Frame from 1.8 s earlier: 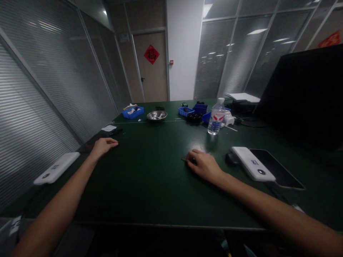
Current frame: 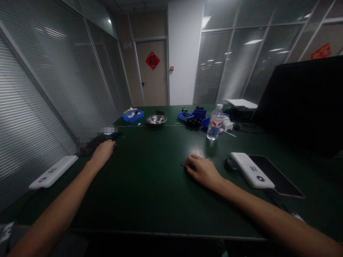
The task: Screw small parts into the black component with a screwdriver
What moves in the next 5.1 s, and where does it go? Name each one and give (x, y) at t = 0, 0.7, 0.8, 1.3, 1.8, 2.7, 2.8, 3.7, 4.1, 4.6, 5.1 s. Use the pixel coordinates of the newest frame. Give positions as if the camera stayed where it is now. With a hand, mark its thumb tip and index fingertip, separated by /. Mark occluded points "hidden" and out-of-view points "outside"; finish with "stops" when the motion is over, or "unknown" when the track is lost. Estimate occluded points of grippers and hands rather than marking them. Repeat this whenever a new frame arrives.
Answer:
small black-handled screwdriver: (190, 166) (191, 166) (190, 166) (190, 166) (188, 170) (186, 171) (187, 170) (186, 171) (187, 172) (187, 171) (189, 168)
small black component: (114, 148) (114, 148) (114, 147) (145, 152) (169, 169) (172, 172) (171, 170) (171, 171) (171, 171) (175, 172) (174, 173)
right hand: (188, 167)/(187, 166) (188, 167)/(187, 166) (188, 167)/(187, 166) (188, 167)/(187, 166) (185, 171)/(184, 170) (183, 173)/(181, 173) (183, 171)/(182, 172) (182, 174)/(180, 173) (183, 175)/(181, 173) (183, 172)/(182, 172) (186, 169)/(185, 169)

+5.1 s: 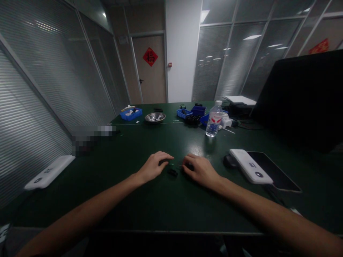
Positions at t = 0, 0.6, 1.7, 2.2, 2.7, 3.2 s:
small black component: (173, 171) (168, 167) (108, 147) stops
left hand: (169, 165)/(176, 161) (168, 171)/(171, 167) (112, 147)/(113, 147) (110, 147)/(111, 146) (110, 148)/(112, 146) (108, 149)/(112, 144)

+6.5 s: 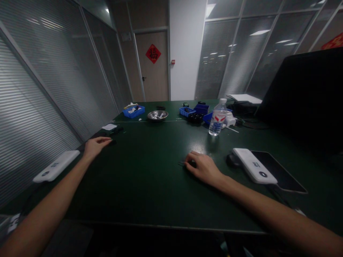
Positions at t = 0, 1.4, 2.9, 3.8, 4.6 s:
small black-handled screwdriver: (191, 163) (191, 163) (191, 163) (188, 168) (187, 168)
small black component: (112, 143) (113, 143) (172, 167) stops
left hand: (111, 141)/(109, 140) (116, 143)/(118, 142) (174, 170)/(176, 169) (172, 169)/(177, 167) (174, 172)/(180, 168)
right hand: (187, 164)/(187, 164) (188, 164)/(187, 164) (187, 164)/(187, 164) (184, 169)/(183, 169) (182, 170)/(180, 169)

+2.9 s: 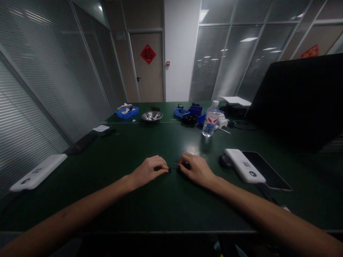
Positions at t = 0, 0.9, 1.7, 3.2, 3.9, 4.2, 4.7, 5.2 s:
small black-handled screwdriver: (185, 165) (182, 170) (180, 170) (185, 162) stops
small black component: (165, 169) (166, 170) (166, 171) (166, 170) (140, 154) (104, 145) (101, 146) (100, 146)
left hand: (167, 172)/(170, 171) (166, 172)/(171, 169) (168, 174)/(173, 170) (169, 174)/(172, 169) (139, 157)/(144, 152) (108, 147)/(109, 143) (104, 146)/(103, 144) (104, 146)/(104, 145)
right hand: (181, 166)/(181, 166) (177, 171)/(176, 171) (176, 172)/(174, 171) (181, 163)/(181, 163) stops

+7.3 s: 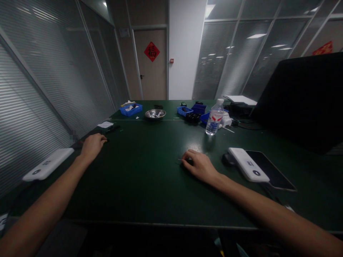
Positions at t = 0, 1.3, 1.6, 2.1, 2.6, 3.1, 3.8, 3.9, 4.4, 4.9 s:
small black component: (105, 141) (105, 141) (105, 140) (116, 139) (165, 161) (172, 163) (169, 163) stops
left hand: (107, 141)/(108, 142) (106, 142)/(107, 142) (107, 142)/(107, 142) (117, 140)/(119, 140) (164, 162)/(166, 162) (173, 165)/(173, 165) (172, 168)/(174, 163) stops

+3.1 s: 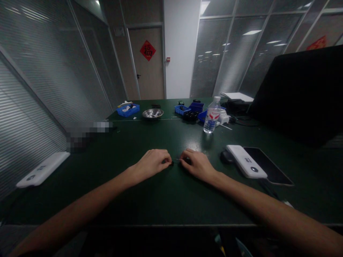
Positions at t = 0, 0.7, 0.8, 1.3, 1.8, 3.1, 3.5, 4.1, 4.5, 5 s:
small black-handled screwdriver: (185, 160) (185, 162) (185, 163) (184, 163) (184, 163) (184, 164) (185, 162) (186, 161) (184, 160) (169, 154)
small black component: (170, 163) (167, 163) (166, 163) (166, 163) (167, 163) (168, 164) (167, 161) (167, 160) (165, 160) (154, 153)
left hand: (171, 165)/(171, 165) (170, 168)/(172, 163) (170, 167)/(172, 163) (170, 167)/(172, 163) (170, 167)/(172, 163) (170, 167)/(174, 162) (171, 164)/(175, 159) (171, 163)/(175, 158) (169, 163)/(174, 158) (157, 156)/(160, 151)
right hand: (182, 162)/(182, 161) (182, 162)/(181, 162) (181, 164)/(180, 163) (180, 164)/(180, 164) (180, 164)/(180, 163) (180, 165)/(179, 164) (180, 162)/(180, 163) (180, 161)/(180, 162) (179, 161)/(178, 162) (165, 154)/(164, 155)

